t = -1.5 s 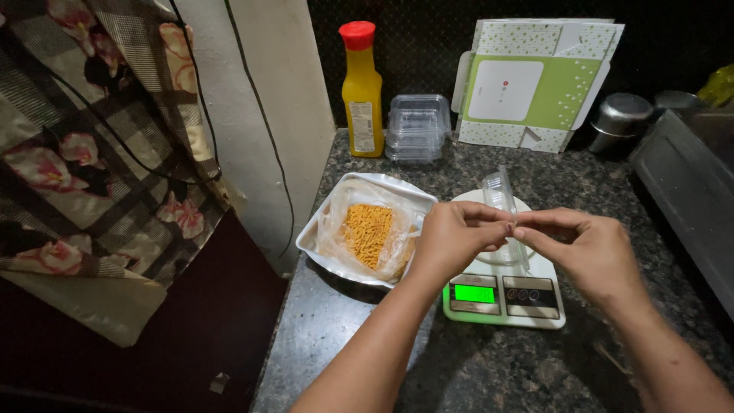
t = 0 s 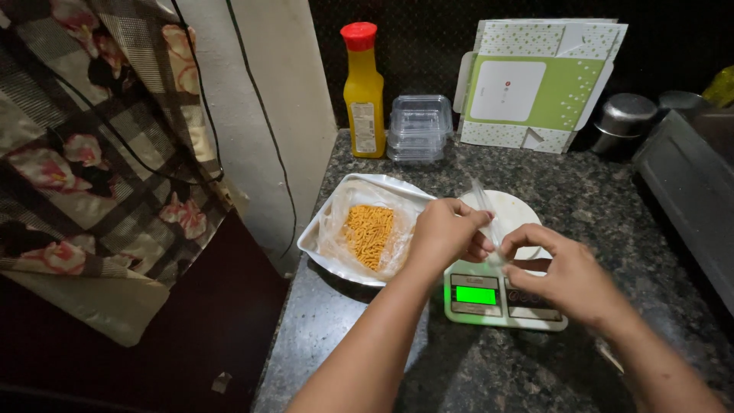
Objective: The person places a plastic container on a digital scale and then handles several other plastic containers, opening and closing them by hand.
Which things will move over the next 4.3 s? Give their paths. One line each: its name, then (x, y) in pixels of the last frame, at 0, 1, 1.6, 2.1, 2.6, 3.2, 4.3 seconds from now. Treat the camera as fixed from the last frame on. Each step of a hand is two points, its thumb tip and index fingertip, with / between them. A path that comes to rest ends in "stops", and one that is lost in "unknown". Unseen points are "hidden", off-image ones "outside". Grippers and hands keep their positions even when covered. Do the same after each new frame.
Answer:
clear plastic clamshell container: (489, 229) (504, 234) (506, 250) (490, 225) (496, 223) (496, 222) (499, 230)
left hand: (488, 213)/(481, 228) (504, 233)/(507, 241) (507, 253)/(489, 214) (491, 214)/(477, 185) (501, 213)/(480, 179) (505, 216)/(484, 180) (509, 212)/(469, 186)
right hand: (504, 271)/(507, 257) (525, 237)/(513, 232) (519, 220)/(507, 219) (502, 232)/(498, 216) (508, 229)/(504, 217) (517, 226)/(514, 219) (513, 235)/(518, 221)

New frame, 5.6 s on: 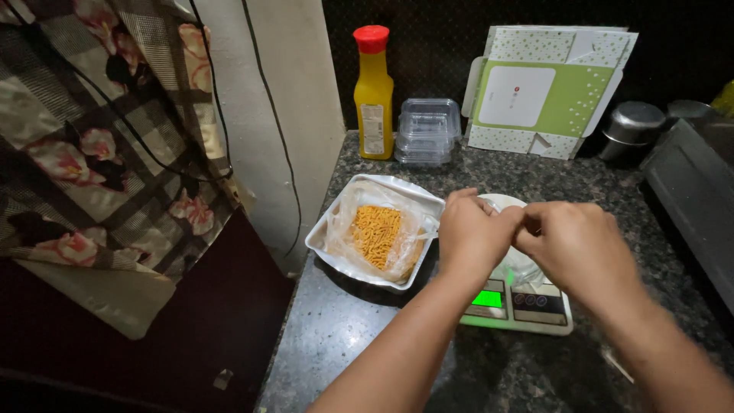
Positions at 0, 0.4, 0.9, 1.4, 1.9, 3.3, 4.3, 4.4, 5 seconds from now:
clear plastic clamshell container: (515, 250) (513, 249) (519, 249) (519, 250) (522, 247) (520, 249) (519, 232) (523, 233) (524, 239)
left hand: (514, 210)/(490, 225) (514, 202)/(492, 221) (509, 204)/(489, 210) (516, 207)/(511, 198) (514, 206)/(511, 203) (523, 216)/(516, 210) (504, 200)/(498, 206) (510, 200)/(503, 206) (524, 212)/(520, 216)
right hand: (516, 231)/(517, 219) (511, 223)/(513, 210) (518, 221)/(518, 220) (528, 220)/(527, 220) (528, 220)/(525, 216) (525, 222)/(514, 224) (586, 239)/(586, 236) (589, 224)/(597, 209) (532, 227)/(535, 215)

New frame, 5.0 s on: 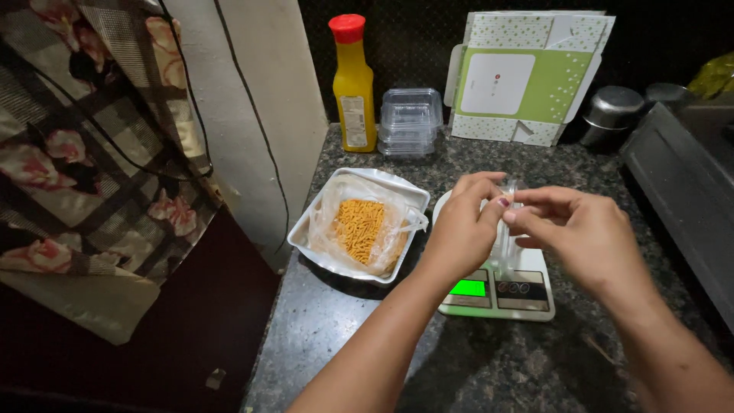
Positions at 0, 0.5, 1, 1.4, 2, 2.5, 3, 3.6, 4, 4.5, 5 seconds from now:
clear plastic clamshell container: (503, 227) (504, 243) (504, 250) (503, 251) (504, 227) (496, 225) (498, 230) (494, 216) (498, 213) (499, 220) (497, 224)
left hand: (502, 200)/(499, 204) (503, 221)/(499, 222) (512, 245)/(499, 241) (511, 239)/(485, 240) (473, 207)/(467, 219) (446, 211)/(445, 212) (454, 225)/(437, 227) (497, 249)/(481, 244) (500, 258)/(482, 243) (483, 248)/(488, 247) (464, 231)/(476, 248)
right hand: (511, 215)/(514, 202) (518, 223)/(513, 219) (520, 232)/(511, 227) (510, 234)/(505, 228) (531, 209)/(532, 195) (533, 226)/(544, 194) (530, 232)/(542, 209) (531, 227)/(554, 218) (526, 233)/(550, 227) (522, 241)/(534, 217) (511, 247)/(531, 220)

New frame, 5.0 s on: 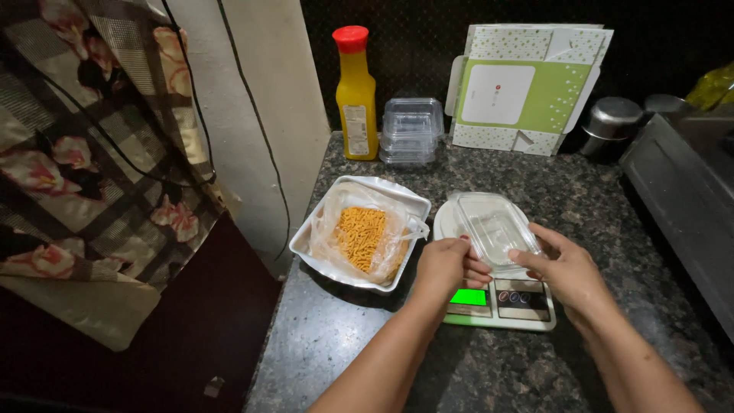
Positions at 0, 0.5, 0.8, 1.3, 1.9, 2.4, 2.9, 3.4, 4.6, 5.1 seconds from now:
left hand: (465, 239)/(477, 256) (467, 236)/(474, 239) (486, 243)/(489, 241) (479, 231)/(482, 231) (473, 221)/(476, 223) (469, 220)/(471, 217) (475, 226)/(473, 221) (443, 235)/(448, 239) (458, 257)/(435, 235) (495, 296)/(436, 247)
right hand: (511, 256)/(530, 229) (509, 259)/(532, 230) (497, 250)/(526, 229) (501, 258)/(522, 225) (493, 256)/(509, 229) (490, 255)/(502, 234) (500, 246)/(529, 222) (521, 250)/(528, 240) (578, 237)/(568, 265) (546, 256)/(549, 257)

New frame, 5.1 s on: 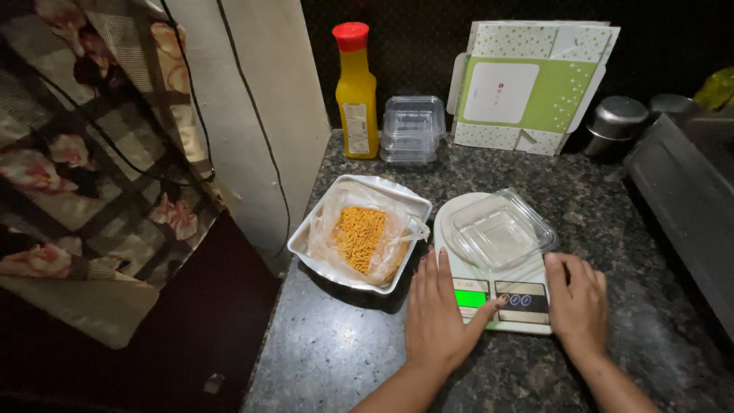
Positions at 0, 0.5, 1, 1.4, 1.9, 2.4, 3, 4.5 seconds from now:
clear plastic clamshell container: (501, 231) (501, 231) (501, 231) (501, 231) (501, 231) (501, 231) (501, 231) (525, 215)
left hand: (496, 302)/(435, 250) (510, 334)/(453, 249) (508, 322)/(454, 243) (504, 315)/(456, 237) (505, 310)/(456, 232) (511, 311)/(468, 229) (528, 318)/(474, 235) (559, 257)/(523, 161)
right hand: (551, 260)/(553, 261) (553, 257)/(551, 258) (550, 250)/(549, 254) (544, 247)/(546, 253) (547, 246)/(549, 249) (546, 251)/(552, 253) (553, 254)/(557, 253) (551, 215)/(556, 202)

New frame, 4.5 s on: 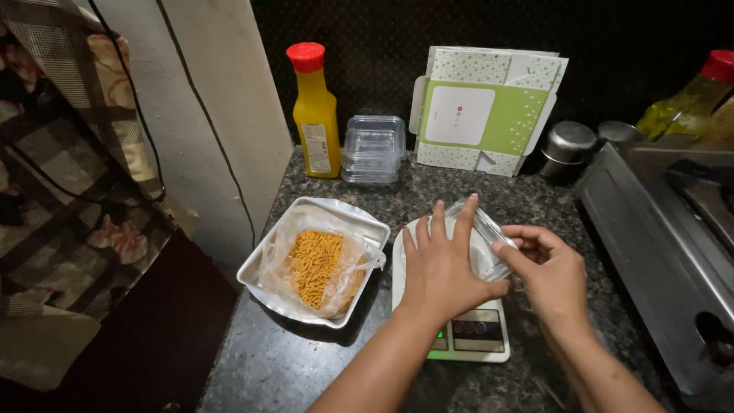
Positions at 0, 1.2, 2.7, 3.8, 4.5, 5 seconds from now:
clear plastic clamshell container: (479, 241) (487, 261) (499, 248) (516, 250) (502, 254) (486, 266)
left hand: (506, 291)/(470, 194) (499, 264)/(462, 203) (495, 292)/(468, 213) (496, 260)/(491, 253) (485, 254)/(478, 257) (476, 224)/(469, 236)
right hand: (499, 247)/(505, 233) (500, 280)/(491, 229) (518, 235)/(485, 242) (527, 231)/(503, 250) (509, 241)/(512, 231) (480, 271)/(512, 220)

